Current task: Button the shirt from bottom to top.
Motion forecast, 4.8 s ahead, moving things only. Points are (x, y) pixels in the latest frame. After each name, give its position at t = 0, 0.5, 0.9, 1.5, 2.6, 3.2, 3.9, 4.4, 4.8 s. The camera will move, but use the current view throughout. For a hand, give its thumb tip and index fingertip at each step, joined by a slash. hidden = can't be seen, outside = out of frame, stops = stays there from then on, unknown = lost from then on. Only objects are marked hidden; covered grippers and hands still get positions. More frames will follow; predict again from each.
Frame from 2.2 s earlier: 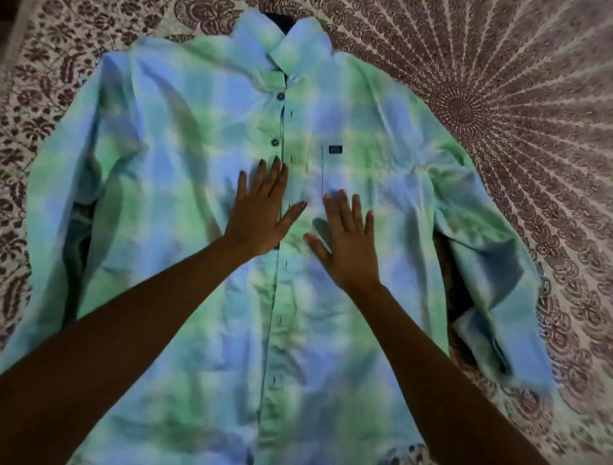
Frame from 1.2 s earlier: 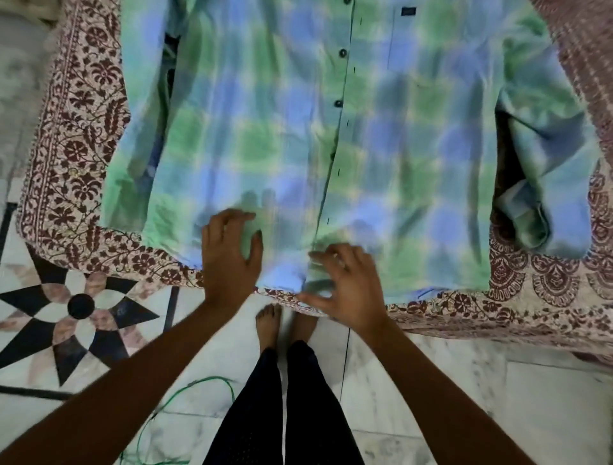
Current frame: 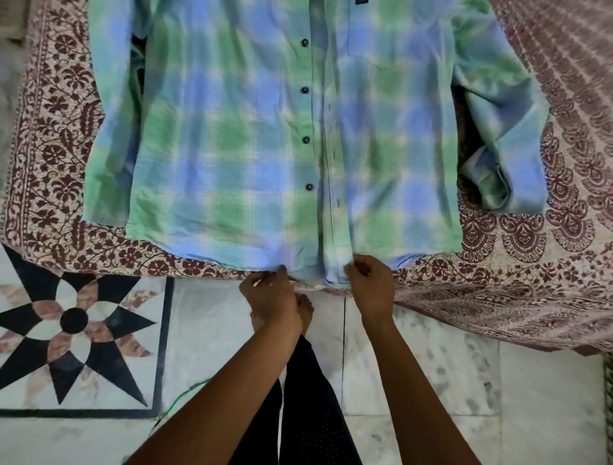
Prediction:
green and blue plaid shirt: (306, 77) (304, 77) (304, 85) (303, 85) (302, 93) stops
left hand: (283, 266)/(269, 270) (305, 237)/(314, 250) (298, 267)/(292, 266) (172, 229)/(183, 247) (292, 213)/(277, 201) (298, 201)/(292, 195) (295, 195)/(297, 195) (305, 199)/(301, 194) (300, 193)/(302, 197)
right hand: (348, 265)/(345, 259) (329, 226)/(327, 246) (430, 244)/(440, 236) (291, 206)/(308, 195) (337, 201)/(328, 202) (328, 209)/(323, 200) (311, 195)/(317, 184) (313, 198)/(321, 191) (304, 199)/(316, 191)

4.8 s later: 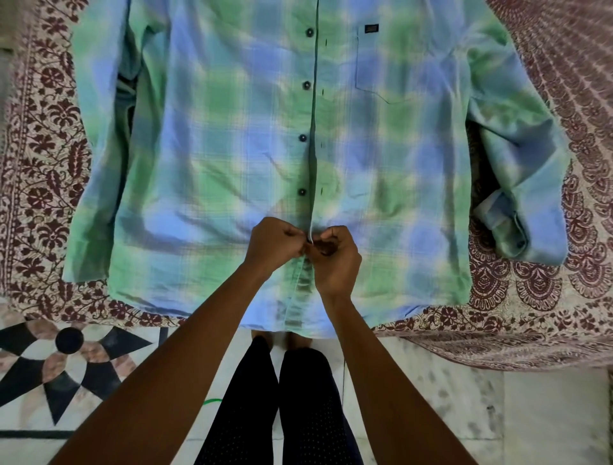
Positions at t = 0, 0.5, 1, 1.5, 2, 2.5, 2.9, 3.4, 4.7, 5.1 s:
left hand: (302, 237)/(305, 241) (304, 230)/(298, 246) (303, 241)/(302, 242) (297, 248)/(295, 239) (297, 234)/(292, 240) (306, 247)/(292, 228) (293, 277)/(270, 275) (296, 189)/(301, 190) stops
right hand: (307, 244)/(320, 239) (302, 245)/(315, 243) (305, 243)/(318, 242) (306, 248)/(322, 243) (308, 250)/(322, 240) (307, 198)/(316, 196) (312, 202)/(312, 197) (314, 194)/(317, 191) (316, 203)/(312, 201) (317, 204)/(310, 194)

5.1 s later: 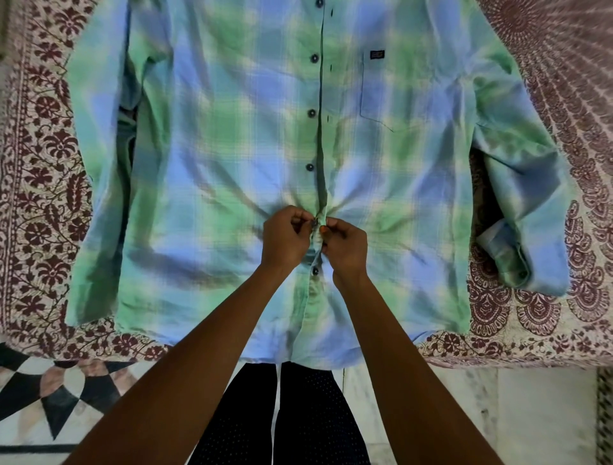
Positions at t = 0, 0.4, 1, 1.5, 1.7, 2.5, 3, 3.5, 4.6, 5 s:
left hand: (304, 222)/(307, 219) (304, 222)/(306, 219) (304, 222)/(309, 219) (306, 219)/(301, 218) (303, 220)/(296, 211) (307, 217)/(309, 222) (310, 232)/(298, 224) (284, 179)/(292, 171) (314, 164)/(319, 160) (312, 163)/(318, 158)
right hand: (322, 232)/(315, 224) (321, 234)/(317, 227) (323, 231)/(315, 224) (315, 231)/(314, 224) (314, 227)/(315, 223) (313, 227)/(313, 222) (321, 234)/(317, 227) (314, 170)/(316, 170) (334, 177)/(347, 165) (327, 169)/(336, 160)

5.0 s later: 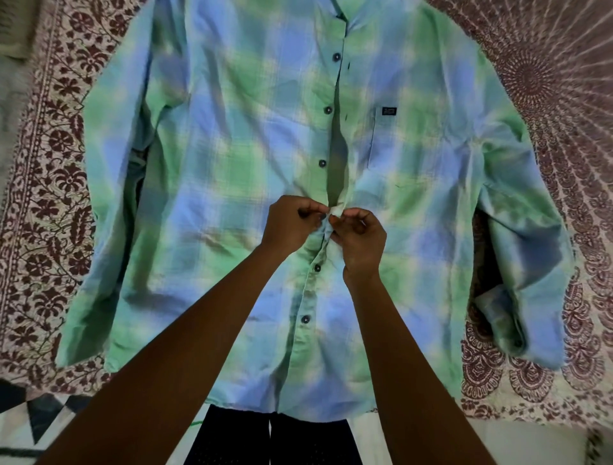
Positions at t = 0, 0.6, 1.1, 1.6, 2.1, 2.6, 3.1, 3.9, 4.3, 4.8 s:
left hand: (316, 214)/(323, 208) (316, 214)/(320, 212) (318, 213)/(319, 210) (320, 209)/(313, 213) (316, 214)/(312, 202) (312, 160)/(313, 157) (317, 162)/(323, 161) (323, 161)/(326, 158) (326, 161)/(331, 160) (325, 161)/(330, 161)
right hand: (331, 221)/(340, 216) (330, 227)/(346, 220) (328, 224)/(346, 218) (321, 221)/(343, 217) (325, 220)/(332, 216) (331, 161)/(338, 159) (337, 176)/(337, 172) (339, 176)/(334, 166) (341, 174)/(343, 165) (338, 176)/(337, 168)

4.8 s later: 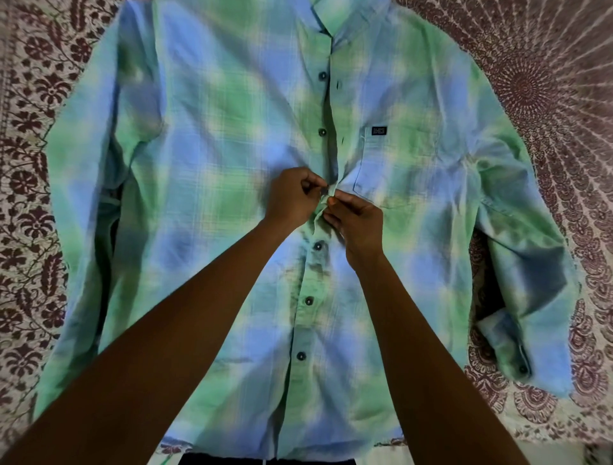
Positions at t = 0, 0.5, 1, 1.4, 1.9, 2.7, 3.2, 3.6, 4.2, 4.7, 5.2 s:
left hand: (315, 188)/(320, 186) (317, 186)/(321, 184) (318, 181)/(313, 183) (320, 193)/(309, 180) (317, 191)/(299, 177) (313, 176)/(314, 169) (315, 135)/(319, 133) (324, 137)/(323, 131) (324, 136)/(322, 128) (330, 122)/(320, 140) (317, 136)/(314, 129)
right hand: (329, 203)/(329, 195) (328, 195)/(326, 193) (322, 196)/(324, 193) (327, 194)/(325, 195) (330, 192)/(325, 187) (326, 146)/(330, 144) (335, 145)/(340, 139) (335, 148)/(338, 136) (337, 145)/(329, 141) (320, 139)/(330, 134) (322, 141)/(327, 141)

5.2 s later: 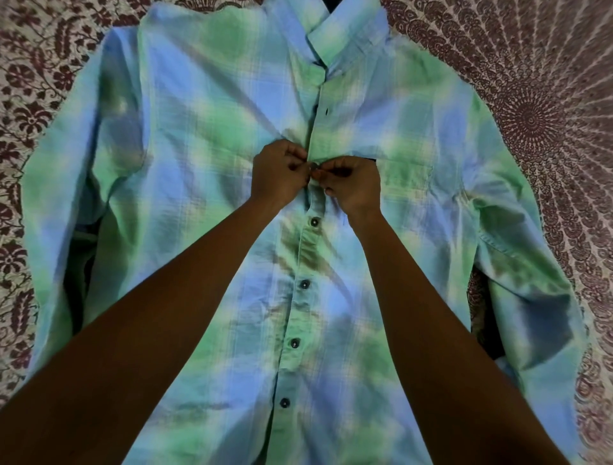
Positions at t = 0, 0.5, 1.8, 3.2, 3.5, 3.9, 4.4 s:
left hand: (309, 168)/(306, 162) (315, 167)/(302, 156) (311, 168)/(307, 154) (329, 93)/(331, 90) (327, 95)/(326, 95) stops
right hand: (313, 173)/(319, 173) (324, 180)/(323, 176) (327, 170)/(329, 171) (339, 115)/(358, 98) (342, 113)/(357, 91) stops

